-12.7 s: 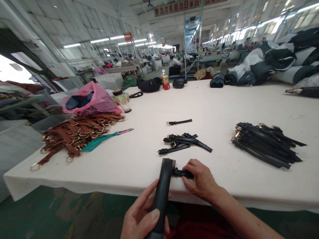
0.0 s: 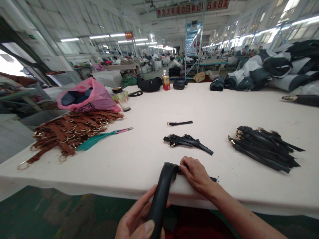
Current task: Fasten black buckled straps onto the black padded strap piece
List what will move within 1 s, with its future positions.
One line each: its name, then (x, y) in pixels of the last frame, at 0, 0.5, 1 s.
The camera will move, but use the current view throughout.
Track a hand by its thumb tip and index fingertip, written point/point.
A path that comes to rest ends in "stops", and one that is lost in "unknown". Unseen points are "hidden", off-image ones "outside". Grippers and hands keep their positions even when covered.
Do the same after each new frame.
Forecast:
right hand: (181, 166)/(183, 169) (179, 160)/(180, 161) (183, 167)/(180, 161)

